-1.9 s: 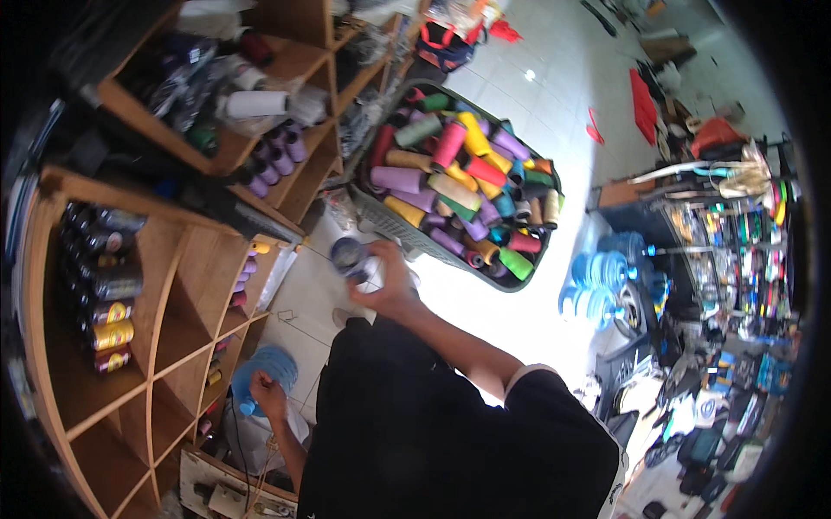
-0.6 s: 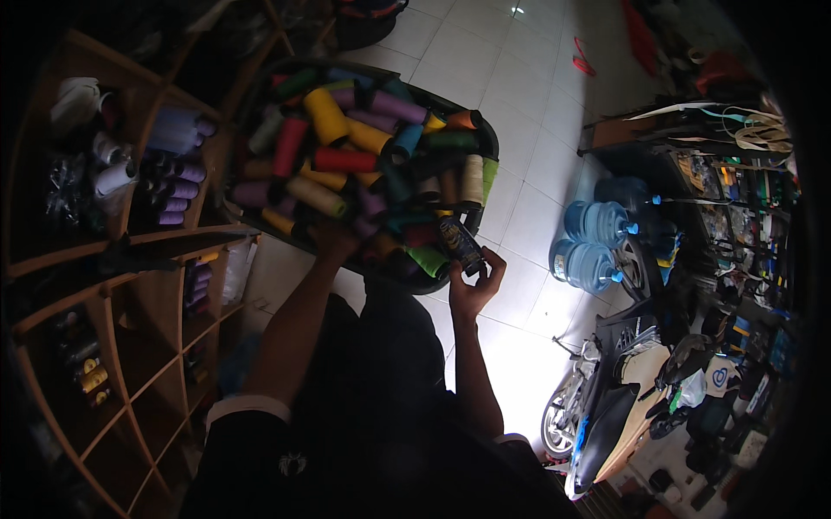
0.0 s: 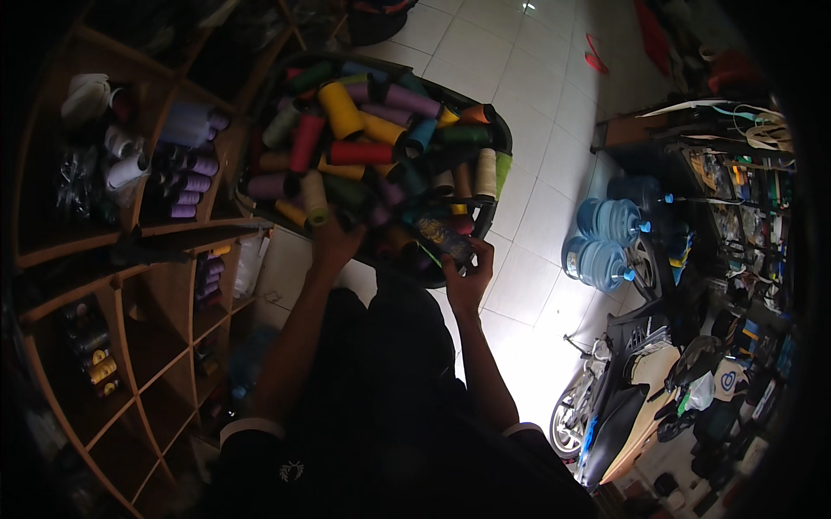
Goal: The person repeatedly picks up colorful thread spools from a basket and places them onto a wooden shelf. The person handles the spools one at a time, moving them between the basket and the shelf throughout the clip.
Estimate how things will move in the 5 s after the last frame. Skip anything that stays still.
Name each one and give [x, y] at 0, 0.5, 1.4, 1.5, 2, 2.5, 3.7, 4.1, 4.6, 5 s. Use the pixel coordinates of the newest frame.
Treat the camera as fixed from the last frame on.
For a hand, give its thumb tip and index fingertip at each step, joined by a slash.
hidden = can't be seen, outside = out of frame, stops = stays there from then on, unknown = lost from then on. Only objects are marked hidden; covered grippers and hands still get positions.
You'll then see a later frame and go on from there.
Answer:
navy thread spool in printed wrapper: [441, 237] [424, 214] stops
dark gray spool with round label: hidden [345, 238] [271, 260] [234, 281] [120, 336] [82, 316] [87, 310] [84, 311] [88, 329] [89, 341]
gray spool in clear wrapper: [91, 341] [91, 341] [91, 341] [91, 341] [91, 341] [91, 341] [90, 343] [81, 353] [105, 392] [99, 391]
left hand: [362, 223]/[344, 203] [355, 246]/[344, 217] [304, 301]/[269, 267] [267, 305]/[235, 273] [138, 328]/[129, 330] [108, 317]/[105, 312] [116, 335]/[109, 333] [100, 334]/[86, 337] [128, 370]/[118, 381] [123, 372]/[112, 379]
right hand: [444, 258]/[468, 239] [439, 226]/[446, 200] [307, 279]/[305, 229] [282, 285]/[273, 235] [144, 325]/[126, 301] [105, 302]/[89, 285] [118, 323]/[106, 308] [103, 304]/[92, 285] [105, 325]/[93, 304] [109, 329]/[92, 306]

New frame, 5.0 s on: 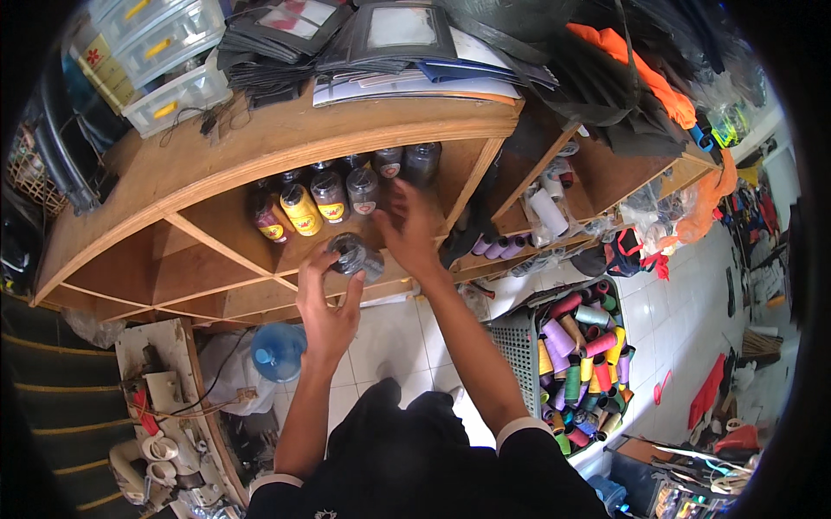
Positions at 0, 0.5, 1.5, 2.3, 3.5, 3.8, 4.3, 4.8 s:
gray spool in clear wrapper: [353, 257] [419, 201] [430, 190] stops
dark green thread spool: hidden hidden hidden hidden [575, 380] [575, 380] [569, 382] [548, 391]
left hand: [358, 275]/[336, 256] [389, 227]/[369, 209] [427, 211]/[409, 193] [375, 223]/[371, 222] [361, 370]/[350, 374] [343, 393]/[333, 390] [416, 389]/[408, 390] [409, 408]/[404, 411]
right hand: [376, 221]/[397, 185] [406, 219]/[438, 191] [424, 215]/[441, 204] [504, 385]/[510, 384] [464, 386]/[468, 384] [530, 446]/[537, 440] [553, 395]/[572, 387] [545, 407]/[558, 396]

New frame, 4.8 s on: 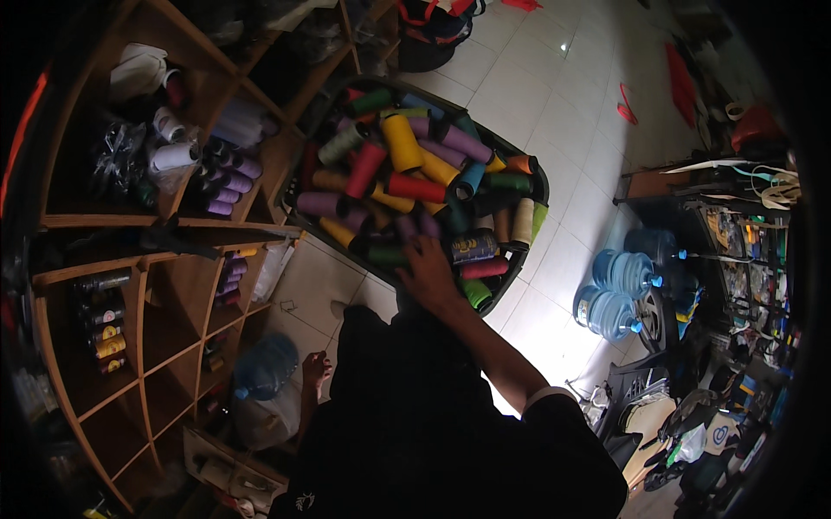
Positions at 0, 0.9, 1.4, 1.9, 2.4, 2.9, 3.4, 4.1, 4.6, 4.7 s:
black thread spool: [495, 201] [490, 203] [453, 233] [429, 238] stops
slim purple thread spool: [466, 144] [466, 144] [466, 144] [466, 144] [462, 145] [495, 219] [501, 214] stops
slim yellow thread spool: [438, 167] [438, 167] [438, 167] [438, 167] [438, 167] [438, 167] [436, 168] [496, 152] [461, 201] [463, 201]
teal thread spool: [469, 179] [469, 179] [469, 179] [469, 179] [469, 179] [469, 179] [478, 182] [491, 186] stops
left hand: [324, 351]/[327, 354] [320, 350]/[320, 352] [318, 307]/[320, 307] [346, 292]/[344, 289] [386, 251]/[383, 245] [371, 269]/[369, 266] [362, 272]/[360, 269] [349, 280]/[347, 279] [371, 268]/[368, 265] [369, 270]/[365, 267]
right hand: [402, 272]/[405, 249] [501, 218]/[500, 191] [459, 250]/[462, 217] [492, 230]/[504, 215] [459, 161]/[480, 141] [489, 236]/[507, 216] [444, 205]/[443, 162] [500, 190]/[512, 166] [468, 236]/[478, 199] [463, 239]/[472, 199]

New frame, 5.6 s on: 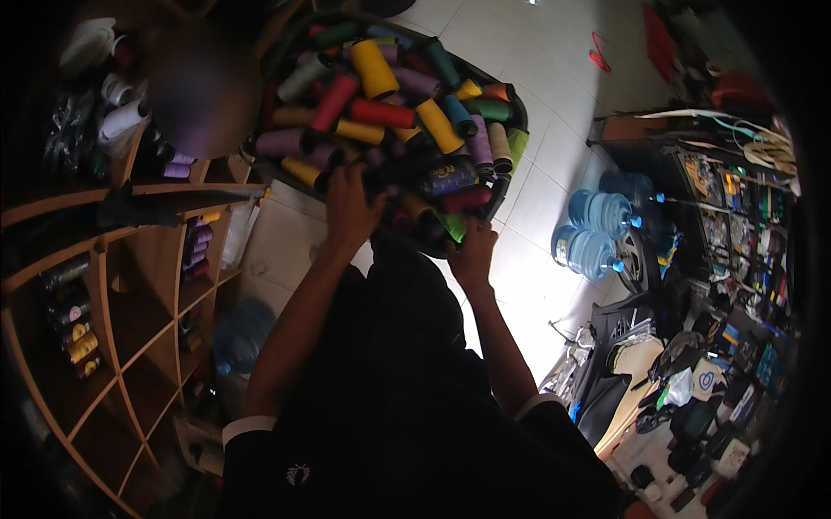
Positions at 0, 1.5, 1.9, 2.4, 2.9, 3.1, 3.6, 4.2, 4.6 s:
large purple thread spool: [282, 143] [282, 143] [281, 145] [282, 144] [365, 195] [352, 190] [383, 180] [373, 158] [373, 158]
pinkish red thread spool: [334, 103] [334, 103] [334, 103] [325, 117] [454, 102] [477, 103] [453, 100] [457, 94] [457, 94]
large yellow thread spool: [373, 69] [373, 69] [373, 69] [373, 69] [373, 69] [373, 69] [373, 69] [373, 69] [376, 50]
left hand: [378, 195]/[362, 168] [298, 213]/[294, 211] [315, 156]/[276, 138] [310, 161]/[297, 145] [377, 222]/[369, 211] [382, 215]/[356, 207] [361, 208]/[357, 177] [315, 143]/[297, 124] [335, 106]/[317, 111]
right hand: [452, 243]/[464, 219] [463, 243]/[473, 216] [463, 221]/[481, 195] [342, 126]/[320, 100] [450, 116]/[461, 89] [471, 111]/[486, 96] [461, 117]/[450, 86] [335, 105]/[319, 94] [356, 87]/[355, 73]

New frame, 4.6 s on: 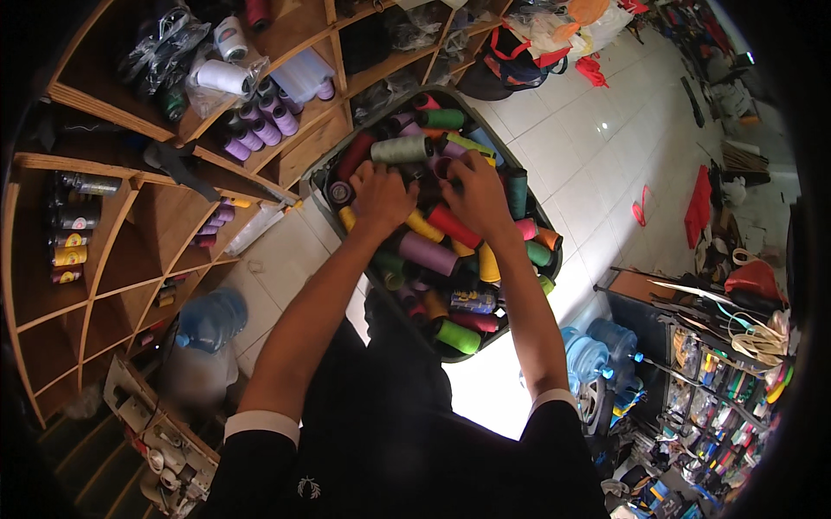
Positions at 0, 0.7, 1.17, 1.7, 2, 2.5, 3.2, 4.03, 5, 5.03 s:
dark gray spool with round label: hidden [420, 194] [326, 201] [262, 240] [181, 251] [93, 254] [98, 218] [74, 190] [94, 199] [94, 199]
large yellow thread spool: [478, 163] [480, 180] [484, 197] stops
pale gray-green thread spool: [400, 151] [400, 151] [402, 171] stops
red thread spool: [454, 226] [445, 242] stops
left hand: [413, 186]/[395, 178] [411, 173]/[383, 177] [299, 200]/[302, 188] [243, 234]/[244, 216] [176, 266]/[168, 236] [78, 259]/[93, 242] [100, 229]/[86, 216] [79, 205]/[79, 199] [73, 190]/[70, 160] [73, 190]/[71, 160]
right hand: [445, 186]/[450, 174] [451, 195]/[456, 183] [420, 199]/[407, 180] [279, 307]/[277, 231] [206, 283]/[198, 229] [141, 289]/[143, 281] [110, 235]/[104, 203] [75, 218]/[77, 179] [102, 214]/[95, 181] [101, 212]/[94, 181]

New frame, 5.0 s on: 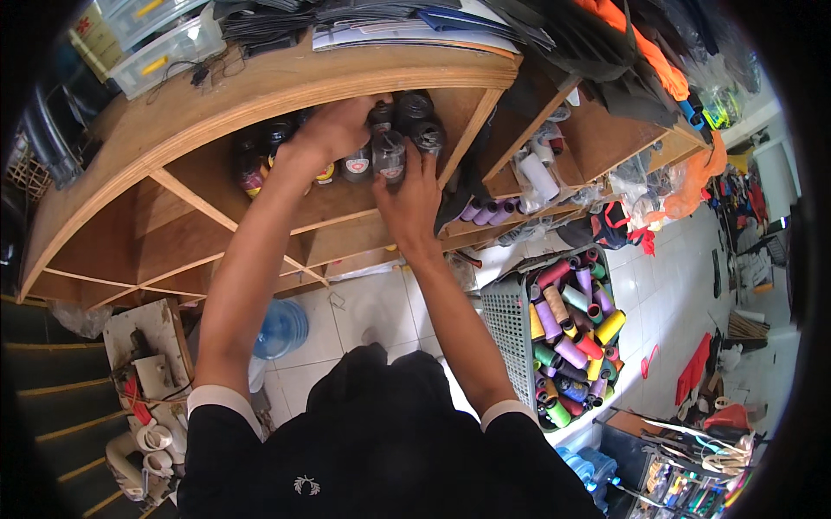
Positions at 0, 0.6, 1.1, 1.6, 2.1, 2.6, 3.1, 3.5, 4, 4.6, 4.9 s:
dark gray spool with round label: [388, 157] [387, 142] stops
left hand: [362, 121]/[385, 94] [379, 143]/[385, 119] [380, 144]/[385, 119] [325, 267]/[317, 274] [373, 248]/[369, 238] [363, 183]/[361, 174] [366, 188]/[361, 186] [358, 237]/[380, 225] [415, 278]/[401, 242] outside/[206, 500] outside
right hand: [385, 176]/[410, 145] [381, 172]/[381, 167] [383, 184]/[385, 170] [362, 227]/[360, 216] [398, 332]/[400, 318] [413, 260]/[420, 238] [407, 185]/[412, 174] [380, 275]/[379, 235] [396, 194]/[390, 178] [338, 95]/[334, 70] [334, 107]/[336, 87]

